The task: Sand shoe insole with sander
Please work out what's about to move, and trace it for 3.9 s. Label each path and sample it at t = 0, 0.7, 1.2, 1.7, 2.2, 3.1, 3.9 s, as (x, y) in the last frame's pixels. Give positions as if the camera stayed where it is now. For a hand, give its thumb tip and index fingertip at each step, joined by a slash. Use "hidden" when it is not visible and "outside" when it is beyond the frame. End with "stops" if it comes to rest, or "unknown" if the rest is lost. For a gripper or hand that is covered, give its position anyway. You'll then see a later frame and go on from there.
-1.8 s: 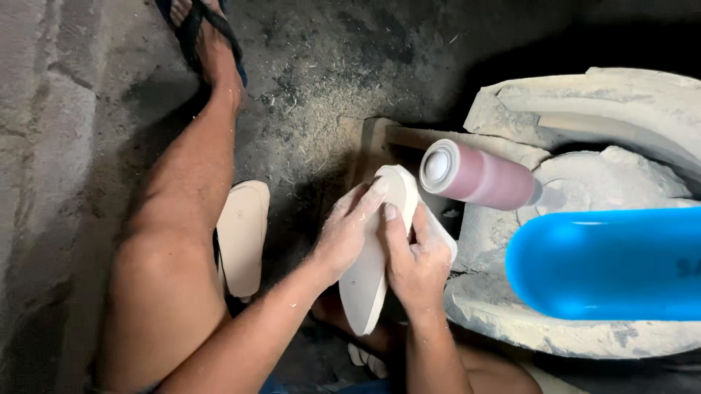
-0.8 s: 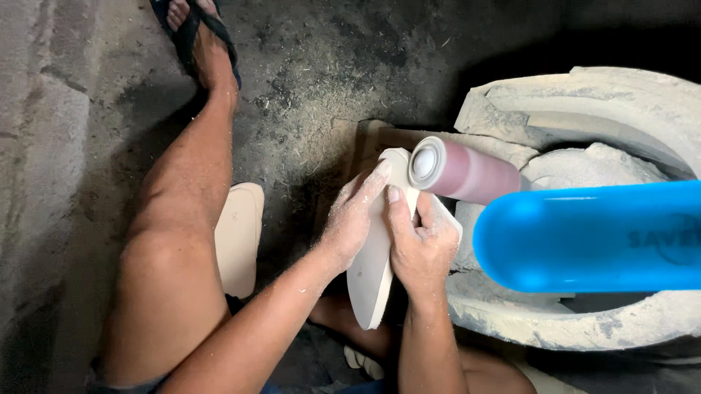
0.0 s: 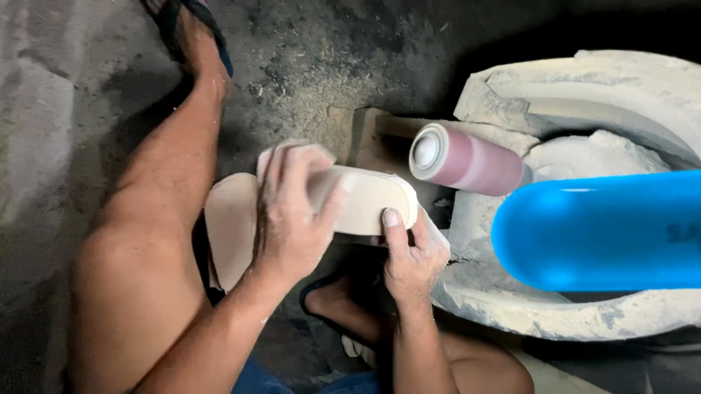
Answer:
beige foam shoe insole: (348, 201) (362, 176) (363, 180) (364, 172) (371, 167) (389, 174) (341, 207)
left hand: (357, 187)/(345, 173) (370, 177)/(375, 211) (372, 186)/(379, 216) (371, 178)/(373, 211) (379, 182)/(381, 204) (401, 195)/(403, 186) (343, 196)/(322, 175)
right hand: (392, 208)/(387, 224) (395, 177)/(391, 190) (397, 185)/(395, 203) (399, 180)/(393, 190) (408, 203)/(409, 206) (420, 230)/(427, 230) (375, 292)/(365, 290)

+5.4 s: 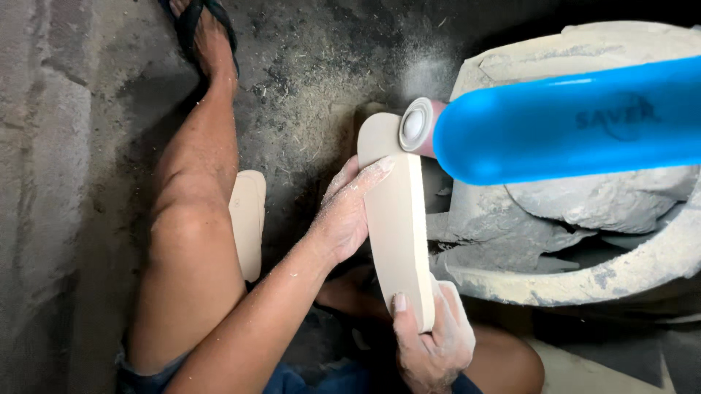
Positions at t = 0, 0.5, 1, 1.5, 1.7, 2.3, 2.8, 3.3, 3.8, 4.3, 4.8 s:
beige foam shoe insole: (395, 221) (364, 246) (370, 195) (378, 213) (393, 233) (362, 261) (350, 157) (364, 113) (399, 173) (415, 244) (384, 263)
left hand: (385, 165)/(390, 155) (380, 233)/(361, 168) (372, 129)/(358, 129) (389, 162)/(404, 158) (395, 186)/(414, 162) (351, 244)/(349, 194) (349, 157)/(341, 152) (365, 111)/(359, 110) (380, 131)/(381, 126) (401, 177)/(407, 149) (405, 225)/(406, 174)
right hand: (405, 293)/(410, 305) (345, 321)/(349, 308) (375, 173)/(392, 206) (394, 219)/(395, 224) (396, 242)/(395, 243) (394, 284)/(400, 287) (359, 206)/(372, 218) (383, 159)/(386, 184) (417, 252)/(415, 246) (418, 335)/(426, 311) (374, 344)/(373, 322)

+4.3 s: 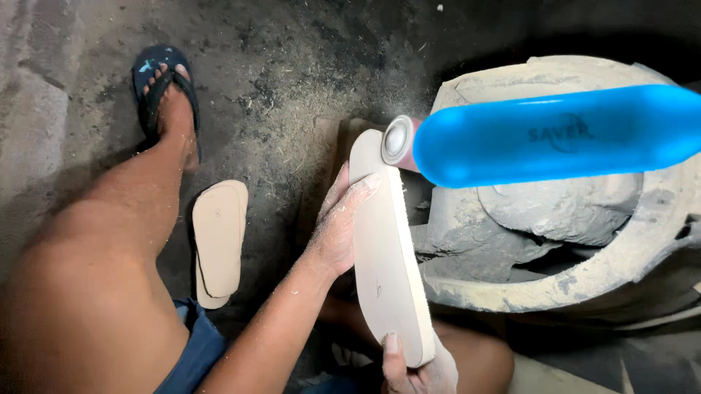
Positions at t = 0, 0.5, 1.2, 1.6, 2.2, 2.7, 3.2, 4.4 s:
beige foam shoe insole: (389, 247) (359, 266) (350, 209) (357, 217) (335, 175) (340, 151) (361, 165) (362, 155)
left hand: (375, 182)/(382, 157) (378, 226)/(381, 179) (357, 141)/(346, 149) (365, 175)/(368, 174) (324, 168)/(321, 166) (344, 154)/(357, 173) (352, 179)/(366, 177) (361, 155)/(360, 141)
right hand: (391, 338)/(399, 315) (348, 348)/(348, 327) (364, 165)/(370, 194) (374, 201)/(375, 188) (368, 200)/(364, 214) (369, 168)/(368, 173) (386, 226)/(383, 228) (382, 217)/(390, 200)

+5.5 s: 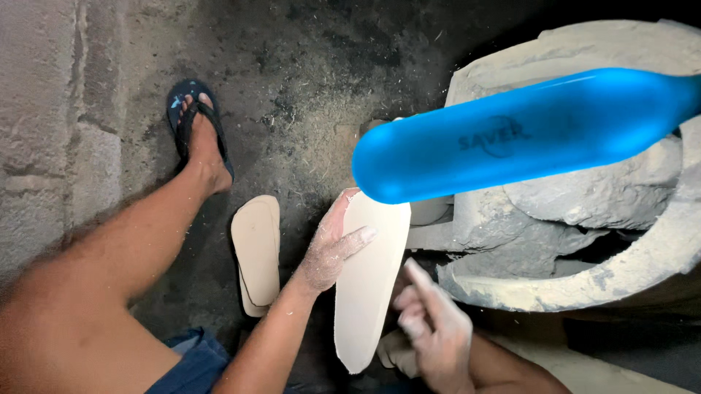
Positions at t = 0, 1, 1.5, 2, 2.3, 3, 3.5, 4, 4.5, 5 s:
beige foam shoe insole: (370, 274) (361, 228) (344, 174) (357, 169) (369, 185) (412, 262) (363, 260) (366, 217) (357, 208) (333, 161)
left hand: (378, 227)/(374, 191) (370, 179)/(376, 185) (304, 169)/(290, 180) (351, 166)/(350, 160) (356, 169)/(355, 154) (392, 203)/(397, 170) (383, 221)/(377, 181) (373, 148)/(366, 154) (385, 191)/(385, 176) (341, 170)/(341, 187)
right hand: (394, 313)/(404, 264) (396, 219)/(391, 236) (366, 190)/(375, 208) (374, 187)/(380, 214) (389, 228)/(383, 240) unknown

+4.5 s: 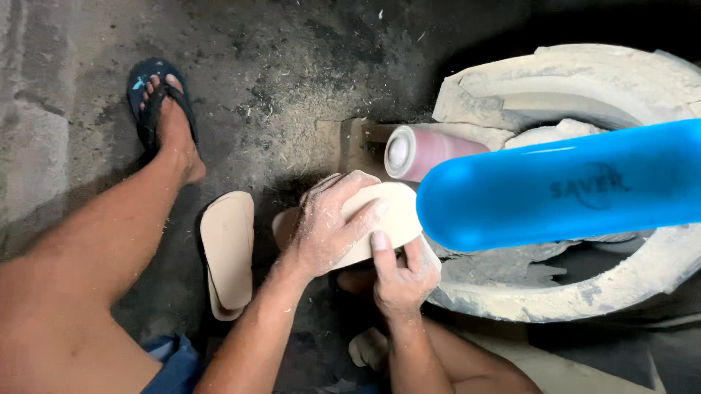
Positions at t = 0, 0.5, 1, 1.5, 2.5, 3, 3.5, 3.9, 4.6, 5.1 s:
beige foam shoe insole: (353, 222) (328, 171) (338, 162) (364, 174) (310, 308) (339, 286) (274, 356) (294, 365) (343, 291) (372, 207)
left hand: (385, 207)/(383, 190) (339, 182)/(331, 195) (353, 174)/(354, 187) (371, 214)/(379, 202) (324, 392)/(292, 344) (300, 256)/(313, 243) outside/(143, 336) outside/(189, 326) (339, 259)/(339, 244) (354, 134)/(355, 135)
right hand: (382, 229)/(390, 231) (360, 189)/(363, 208) (374, 186)/(371, 196) (402, 240)/(399, 246) (348, 386)/(341, 356) outside (370, 337)/(385, 283) (422, 337)/(403, 290) (349, 342)/(349, 305) (379, 262)/(384, 230)

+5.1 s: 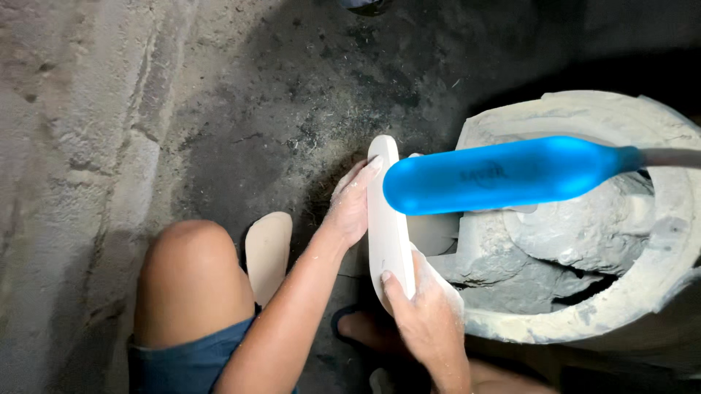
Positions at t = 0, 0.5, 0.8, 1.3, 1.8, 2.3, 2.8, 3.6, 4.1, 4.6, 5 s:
beige foam shoe insole: (390, 227) (398, 253) (397, 275) (382, 283) (383, 251) (380, 247) (364, 277) (379, 267) (392, 258) (329, 278) (299, 247)
left hand: (378, 163)/(380, 164) (387, 187)/(395, 184) (396, 211)/(411, 186) (401, 235)/(414, 220) (389, 204)/(404, 207) (411, 212)/(408, 199) (384, 222)/(383, 227) (398, 206)/(410, 215) (420, 242)/(415, 229) (256, 267)/(255, 244) (121, 226)/(205, 198)
right hand: (391, 274)/(400, 248) (396, 314)/(407, 286) (386, 339)/(399, 334) (402, 256)/(410, 241) (400, 224)/(403, 245) (404, 229)/(405, 243) (377, 243)/(388, 260) (393, 232)/(396, 251) (411, 267)/(413, 278) (449, 271)/(407, 276) (432, 269)/(376, 273)

